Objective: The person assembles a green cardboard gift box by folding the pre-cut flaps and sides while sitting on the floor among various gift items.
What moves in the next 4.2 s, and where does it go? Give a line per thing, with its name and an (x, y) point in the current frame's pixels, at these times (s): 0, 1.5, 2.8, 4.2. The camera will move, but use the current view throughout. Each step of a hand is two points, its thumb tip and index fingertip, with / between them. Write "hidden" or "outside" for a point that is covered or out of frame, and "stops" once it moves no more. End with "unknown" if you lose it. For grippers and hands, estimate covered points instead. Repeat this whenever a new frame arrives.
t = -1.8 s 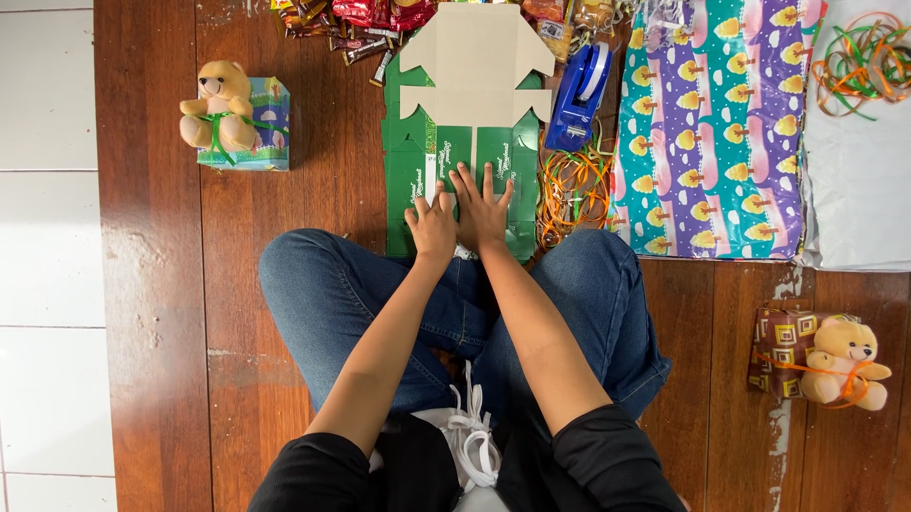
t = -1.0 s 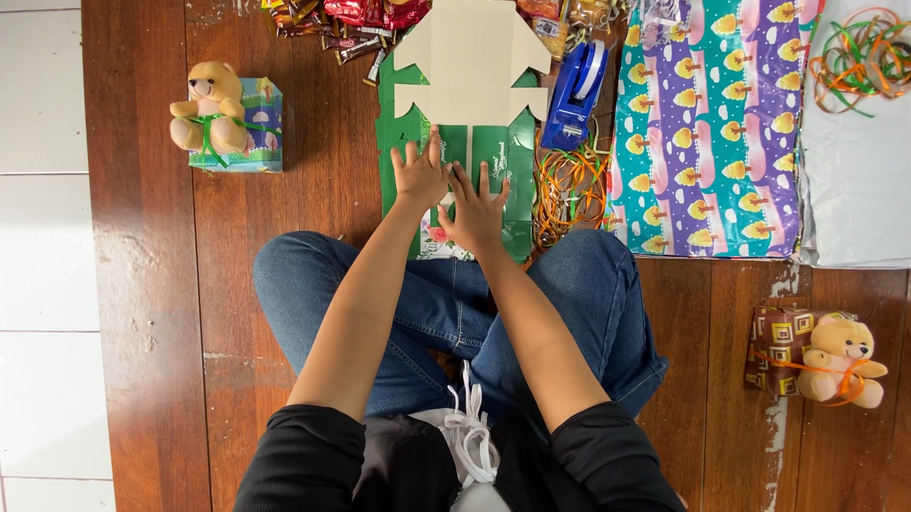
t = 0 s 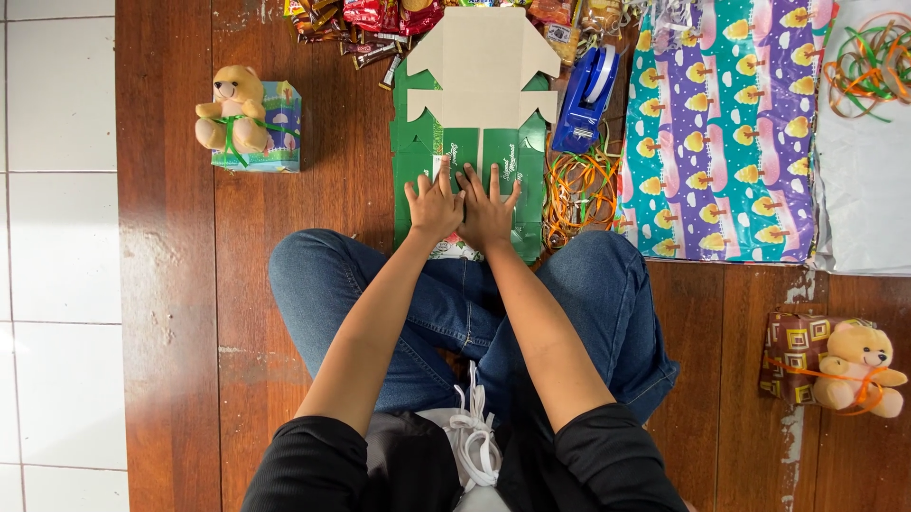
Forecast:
left hand: (461, 196)/(442, 161) (457, 157)/(446, 123) (462, 190)/(462, 162) (450, 188)/(445, 173)

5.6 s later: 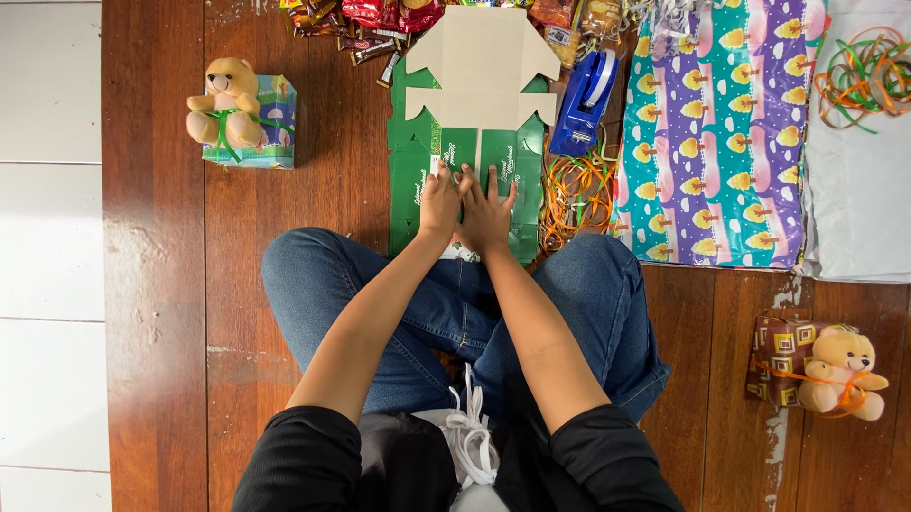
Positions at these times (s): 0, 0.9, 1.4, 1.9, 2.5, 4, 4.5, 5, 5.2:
left hand: (447, 196)/(461, 180) (456, 214)/(455, 210) (427, 182)/(436, 142) (431, 168)/(442, 139) (435, 189)/(440, 166) (437, 173)/(445, 128) (452, 176)/(445, 138) (448, 184)/(445, 151) (448, 190)/(443, 158)

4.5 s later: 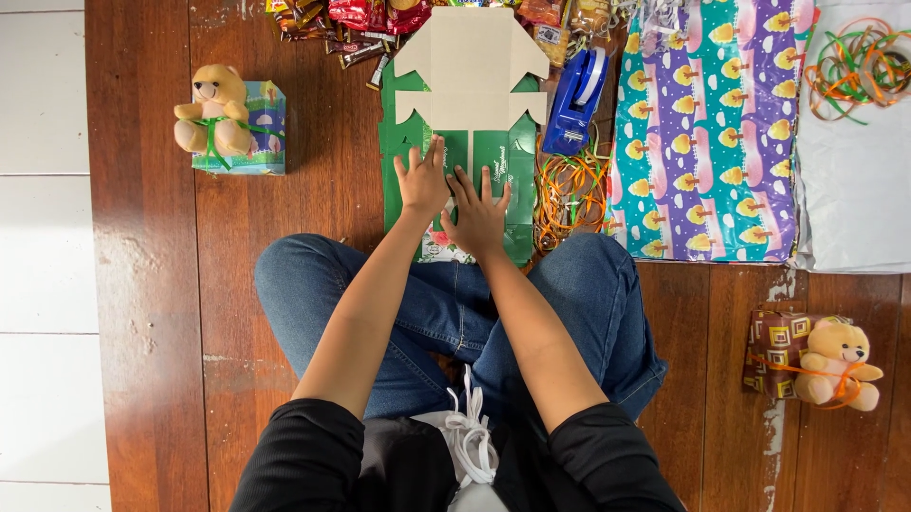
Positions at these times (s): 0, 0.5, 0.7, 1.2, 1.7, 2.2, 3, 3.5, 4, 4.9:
green die-cut cardboard gift box with beige inside: (470, 128) (470, 128) (471, 128) (469, 128) (468, 128) (469, 125) (470, 126) (468, 126) (468, 132) (455, 149)
left hand: (446, 179)/(438, 140) (442, 186)/(438, 154) (442, 193)/(437, 161) (448, 199)/(436, 172) (458, 210)/(440, 185) (441, 183)/(432, 172) (440, 175)/(432, 150) (442, 202)/(433, 171) (439, 213)/(436, 196) (423, 234)/(412, 216)
right hand: (448, 211)/(449, 176) (446, 214)/(449, 177) (446, 212)/(448, 175) (453, 206)/(447, 175) (459, 211)/(445, 174) (447, 208)/(448, 174) (447, 207)/(448, 173) (445, 208)/(447, 174) (447, 211)/(448, 182) (489, 217)/(498, 200)

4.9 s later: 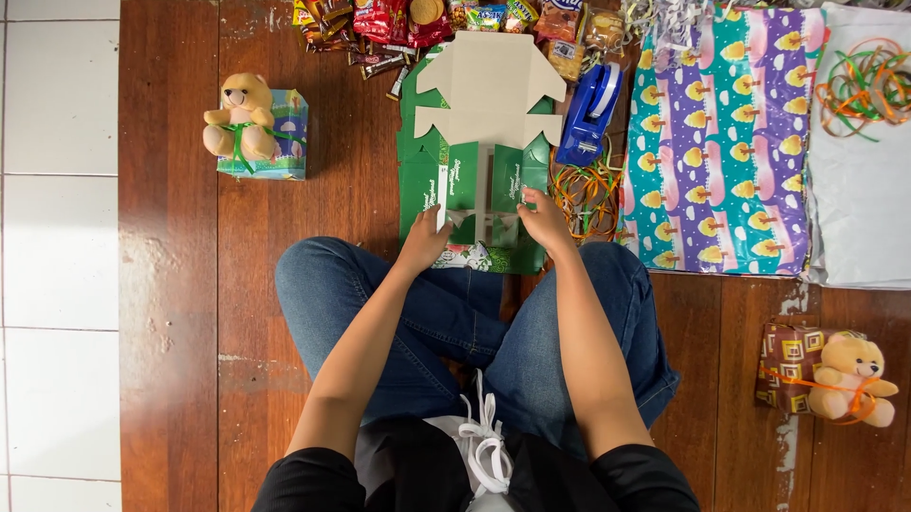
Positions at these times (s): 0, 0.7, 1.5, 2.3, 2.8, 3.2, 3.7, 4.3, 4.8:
green die-cut cardboard gift box with beige inside: (485, 142) (480, 152) (503, 129) (501, 136) (496, 145) (508, 148) (509, 135) (465, 156) (462, 157)
left hand: (451, 224)/(440, 207) (448, 211)/(444, 200) (414, 195)/(448, 196) (427, 194)/(424, 183) (403, 196)/(398, 185) (399, 179)/(400, 168) (460, 206)/(453, 205) (428, 200)/(436, 197) (444, 196)/(432, 181)
right hand: (517, 207)/(524, 192) (514, 202)/(520, 189) (522, 184)/(532, 178) (550, 184)/(550, 195) (606, 168)/(581, 165) (568, 180)/(577, 176) (558, 170)/(572, 159) (500, 220)/(507, 220) (499, 227)/(504, 222)

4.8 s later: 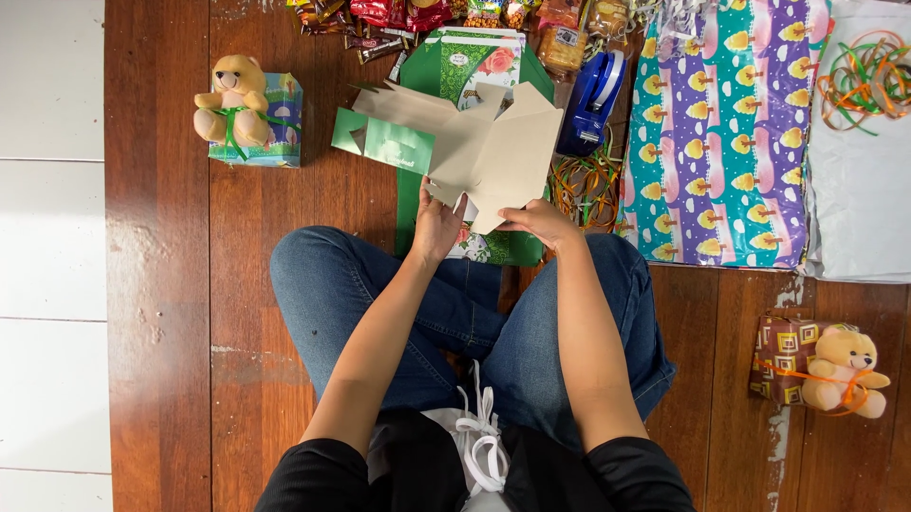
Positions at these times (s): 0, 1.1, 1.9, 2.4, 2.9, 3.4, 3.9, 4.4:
green die-cut cardboard gift box with beige inside: (458, 146) (494, 159) (491, 142) (488, 141) (489, 135) stops
left hand: (440, 186)/(428, 171) (451, 180)/(429, 159) (481, 207)/(475, 176) (487, 194)/(482, 169) (488, 184)/(506, 158) (492, 187)/(504, 157) (490, 176)/(504, 155) (485, 178)/(503, 157)
right hand: (496, 218)/(500, 213) (550, 165)/(555, 151) (509, 186)/(509, 158) (497, 200)/(500, 168) (525, 166)/(528, 139) (518, 163)/(521, 135) (523, 190)/(519, 165) (526, 178)/(512, 128)

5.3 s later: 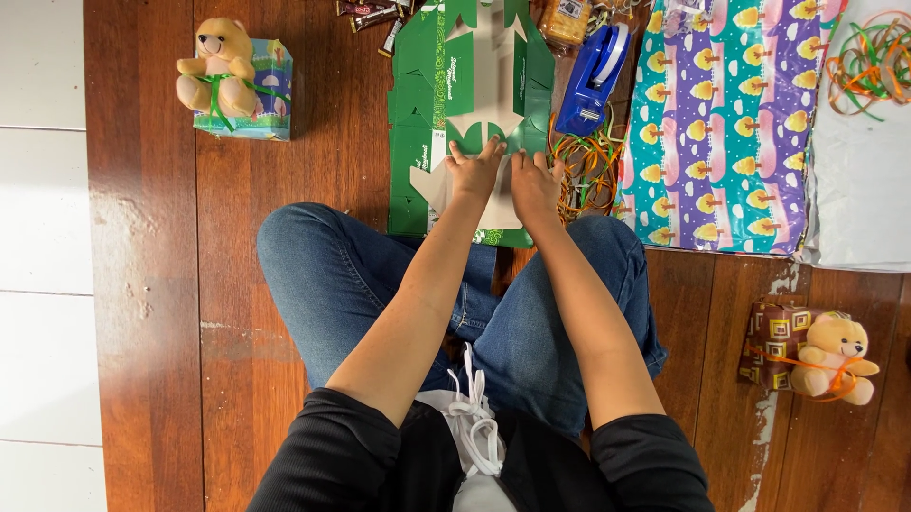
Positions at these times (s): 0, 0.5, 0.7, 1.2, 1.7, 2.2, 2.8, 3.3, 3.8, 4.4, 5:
right hand: (525, 175)/(519, 158) (530, 166)/(526, 123) (527, 167)/(522, 121) (528, 157)/(518, 138) (521, 164)/(518, 162) (517, 162)/(518, 123) (521, 163)/(516, 133) (513, 159)/(513, 159) (518, 166)/(507, 154) (502, 153)/(509, 147) (508, 179)/(511, 169)

